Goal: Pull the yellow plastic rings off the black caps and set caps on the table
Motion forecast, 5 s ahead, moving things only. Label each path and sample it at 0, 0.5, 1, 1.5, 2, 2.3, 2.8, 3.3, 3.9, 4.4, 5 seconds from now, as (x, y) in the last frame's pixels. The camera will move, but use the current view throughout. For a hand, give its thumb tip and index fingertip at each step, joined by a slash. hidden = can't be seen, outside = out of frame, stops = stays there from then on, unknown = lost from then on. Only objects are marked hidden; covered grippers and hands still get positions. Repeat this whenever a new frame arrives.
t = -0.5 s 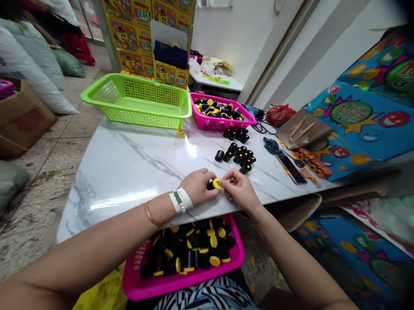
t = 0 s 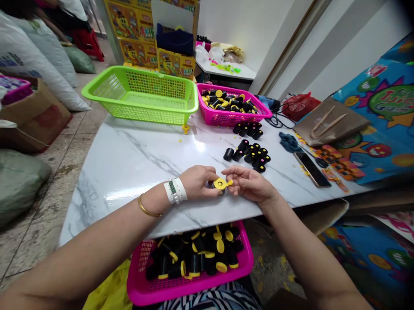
black cap: (212, 183) (216, 188) (216, 191) (230, 250) hidden hidden hidden hidden hidden hidden hidden
yellow plastic ring: (221, 183) (223, 187) (222, 191) (224, 249) hidden hidden hidden hidden hidden hidden hidden
black cap with pink dot: (228, 154) (228, 154) (228, 154) (228, 154) (209, 155) (195, 155) (200, 160) stops
yellow plastic ring: (186, 128) (186, 128) (186, 128) (186, 128) (186, 128) (186, 128) (186, 128) (195, 130) (253, 211) (264, 220) (234, 195)
black cap with pink dot: (237, 155) (237, 155) (237, 155) (237, 155) (237, 155) (237, 155) (237, 155) (237, 155) (237, 155) (236, 163) (227, 196)
left hand: (220, 192)/(220, 192) (220, 195)/(221, 194) (222, 203)/(219, 198) (227, 176)/(219, 173) unknown
right hand: (234, 182)/(223, 175) (223, 185)/(226, 185) (222, 193)/(223, 183) (226, 247)/(229, 248) (216, 130)/(219, 143) (198, 125)/(201, 135) (201, 134)/(202, 137) (188, 135)/(193, 131) (252, 216)/(248, 206) (265, 220)/(260, 214) (235, 193)/(231, 188)

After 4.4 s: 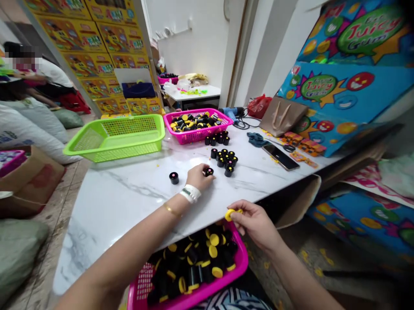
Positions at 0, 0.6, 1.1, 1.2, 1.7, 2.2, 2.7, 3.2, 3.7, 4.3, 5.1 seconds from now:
yellow plastic ring: (230, 214) (206, 200) (205, 201) (205, 201) (206, 202) (209, 205) (209, 203) (208, 203) (210, 203) (209, 201) (206, 231)
black cap with pink dot: (208, 172) (202, 203) (202, 203) (201, 204) (203, 205) (205, 205) (206, 205) (205, 205) (206, 205) (205, 204) (201, 237)
left hand: (213, 178)/(211, 169) (212, 209)/(212, 203) (213, 209)/(213, 207) (212, 209)/(216, 207) (212, 210)/(216, 211) (212, 211)/(220, 204) (211, 210)/(216, 211) (214, 210)/(214, 210) (215, 210)/(209, 200) (213, 208)/(212, 200) (207, 236)/(211, 228)
right hand: (229, 214)/(229, 211) (204, 199)/(204, 195) (204, 197)/(211, 198) (205, 197)/(210, 198) (205, 198)/(211, 199) (209, 199)/(211, 198) (210, 197)/(215, 198) (209, 198)/(216, 198) (209, 197)/(213, 199) (218, 196)/(214, 193) (207, 231)/(205, 216)

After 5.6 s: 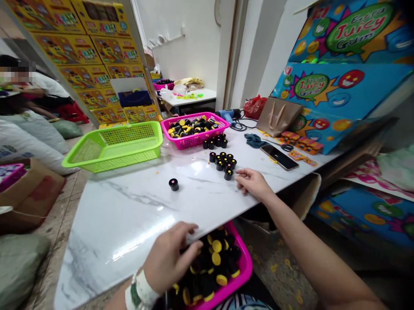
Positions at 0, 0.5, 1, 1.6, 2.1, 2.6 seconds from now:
black cap with pink dot: (173, 184) (180, 181) (199, 177) (204, 172) (202, 175) (201, 180)
black cap with yellow dot: (228, 174) (220, 178) (213, 175) stops
left hand: (195, 245)/(197, 230) (186, 184)/(182, 183) (209, 185)/(200, 169) (217, 178)/(215, 165) (213, 181)/(207, 166) outside/(138, 302)
right hand: (236, 179)/(236, 176) (219, 183)/(223, 181) (237, 160)/(238, 156) (227, 139)/(215, 150) (225, 140)/(214, 151) (256, 226)/(251, 226)

